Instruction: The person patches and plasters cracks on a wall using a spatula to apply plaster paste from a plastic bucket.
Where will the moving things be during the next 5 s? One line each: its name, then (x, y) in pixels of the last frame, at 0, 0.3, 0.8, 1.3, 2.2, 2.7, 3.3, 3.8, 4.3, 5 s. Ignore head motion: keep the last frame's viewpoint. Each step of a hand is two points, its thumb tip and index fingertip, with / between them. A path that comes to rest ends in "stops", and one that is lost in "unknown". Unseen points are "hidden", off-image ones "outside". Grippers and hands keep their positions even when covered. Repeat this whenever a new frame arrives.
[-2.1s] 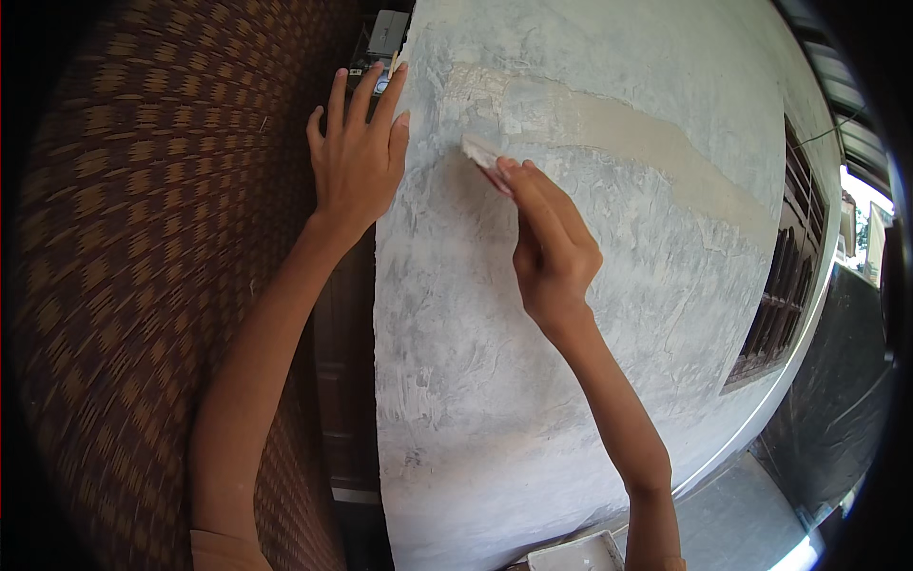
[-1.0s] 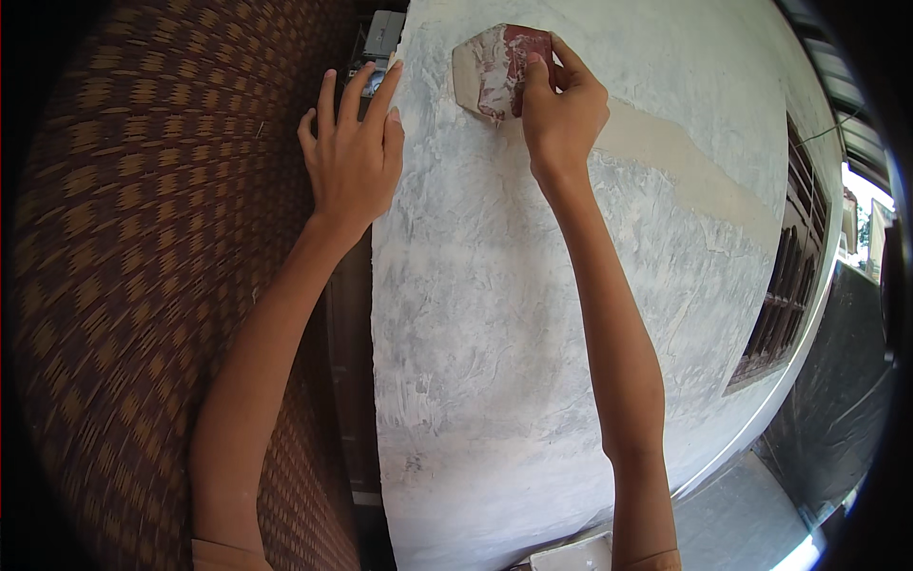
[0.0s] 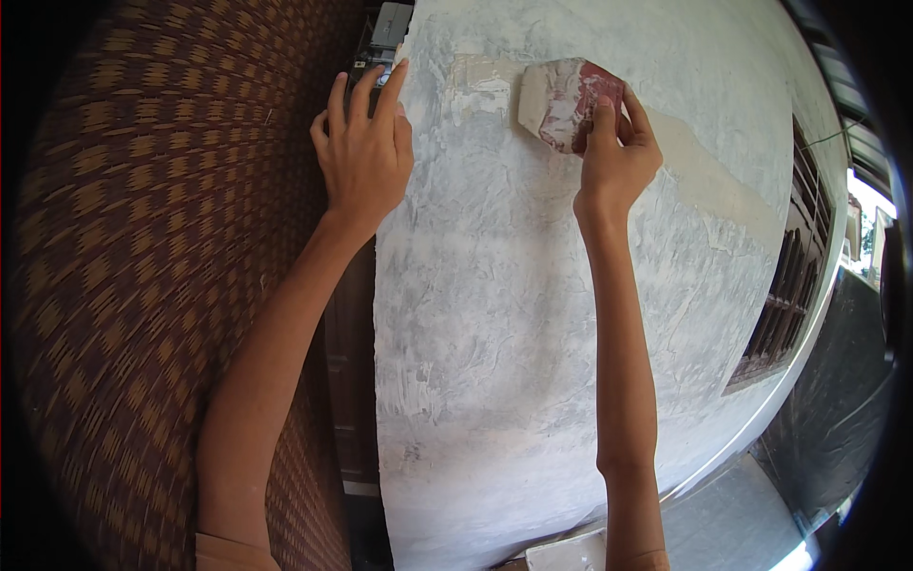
red plastic plaster spatula: (569, 104) (572, 106) (556, 71) (498, 89) (539, 99) (599, 112) (579, 61) (517, 56) (482, 58) (478, 58)
right hand: (603, 99)/(613, 88) (603, 99)/(616, 88) (590, 66)/(598, 55) (537, 72)/(548, 52) (571, 86)/(577, 67) (627, 107)/(636, 96) (611, 52)/(620, 39) (553, 43)/(556, 25) (522, 32)/(525, 12) (499, 31)/(487, 11)

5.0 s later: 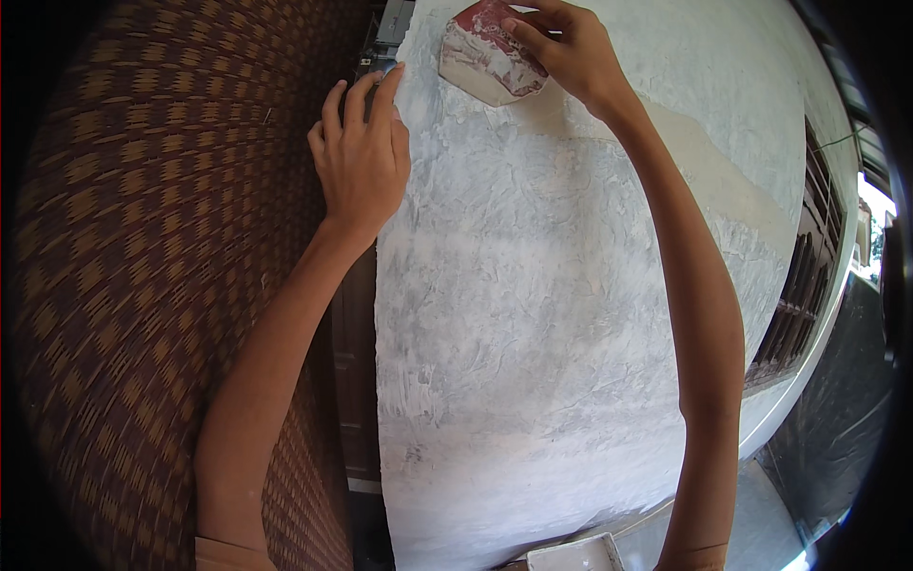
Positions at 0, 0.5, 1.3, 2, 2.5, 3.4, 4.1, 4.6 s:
red plastic plaster spatula: (492, 54) (564, 30) (617, 69) (580, 101) (581, 117) (523, 86) (621, 99) (615, 104)
right hand: (512, 26)/(501, 6) (593, 6)/outside (637, 62)/(647, 53) (613, 99)/(623, 89) (615, 115)/(629, 101) (556, 81)/(572, 68) (651, 104)/(658, 94) (645, 104)/(652, 93)

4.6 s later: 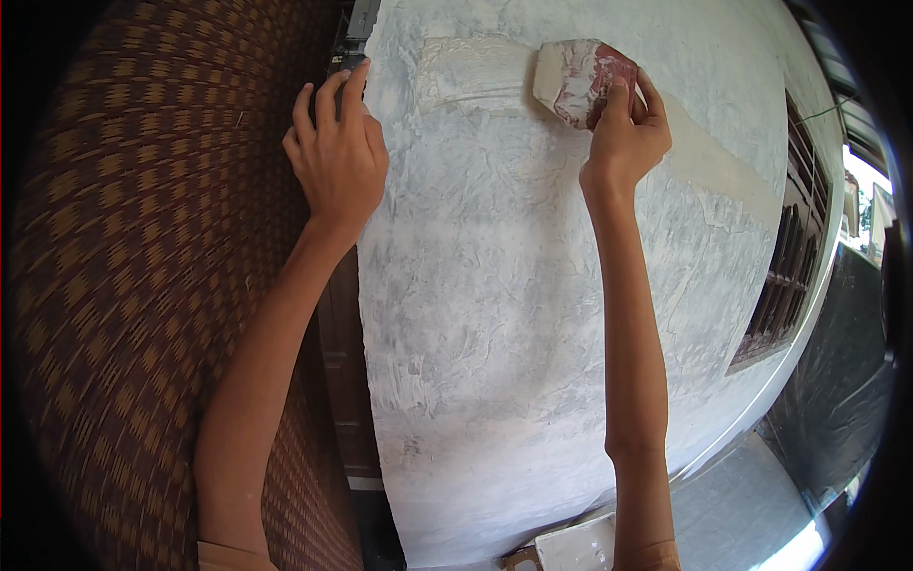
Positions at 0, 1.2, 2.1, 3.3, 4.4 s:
red plastic plaster spatula: (585, 83) (427, 72) (559, 80) (485, 55) (532, 68)
right hand: (615, 80)/(623, 69) (462, 56)/(479, 37) (596, 83)/(608, 68) (518, 42)/(539, 27) (562, 62)/(578, 53)

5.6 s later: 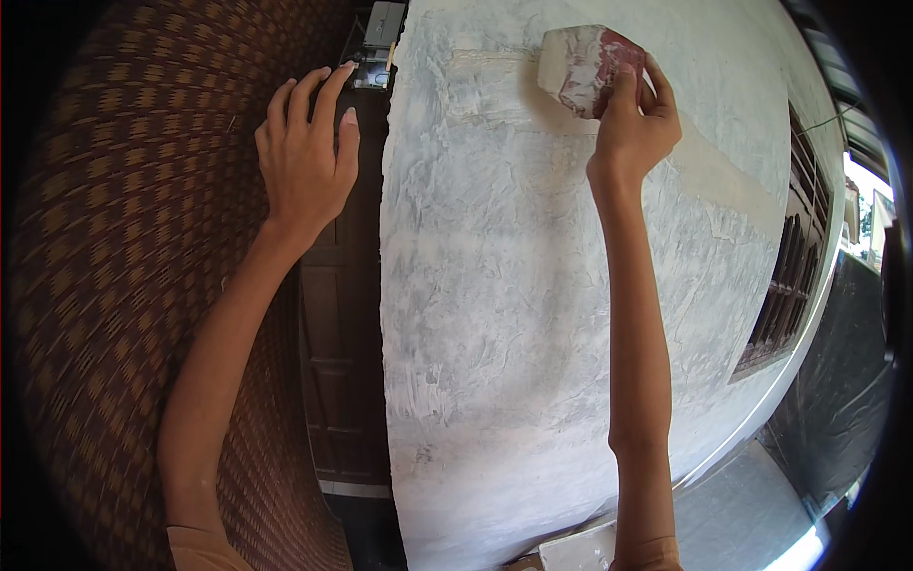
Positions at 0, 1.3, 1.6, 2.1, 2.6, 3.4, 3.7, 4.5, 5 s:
red plastic plaster spatula: (591, 70) (552, 78) (529, 62) (539, 68) (585, 68) (518, 53) (570, 74) (623, 95) (657, 93)
right hand: (622, 65)/(634, 55) (595, 74)/(607, 64) (571, 61)/(584, 47) (579, 61)/(589, 49) (612, 64)/(617, 53) (560, 32)/(564, 17) (607, 76)/(617, 65) (640, 91)/(650, 83) (672, 92)/(679, 85)

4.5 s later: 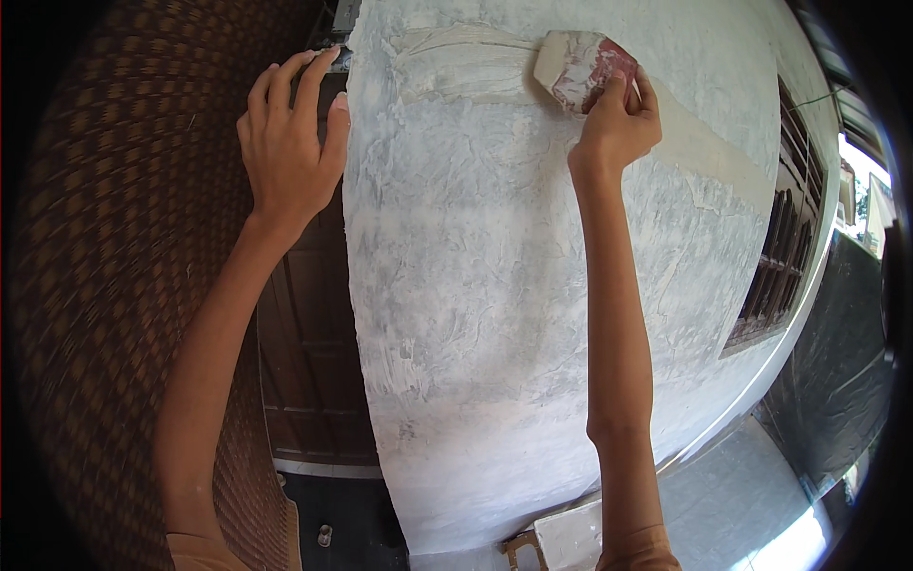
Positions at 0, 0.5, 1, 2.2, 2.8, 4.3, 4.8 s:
red plastic plaster spatula: (583, 71) (621, 67) (591, 78) (644, 129) (678, 355) outside outside
right hand: (600, 66)/(613, 58) (635, 66)/(644, 59) (616, 77)/(625, 69) (681, 132)/(686, 118) (701, 346)/(699, 329) outside/(564, 569) outside

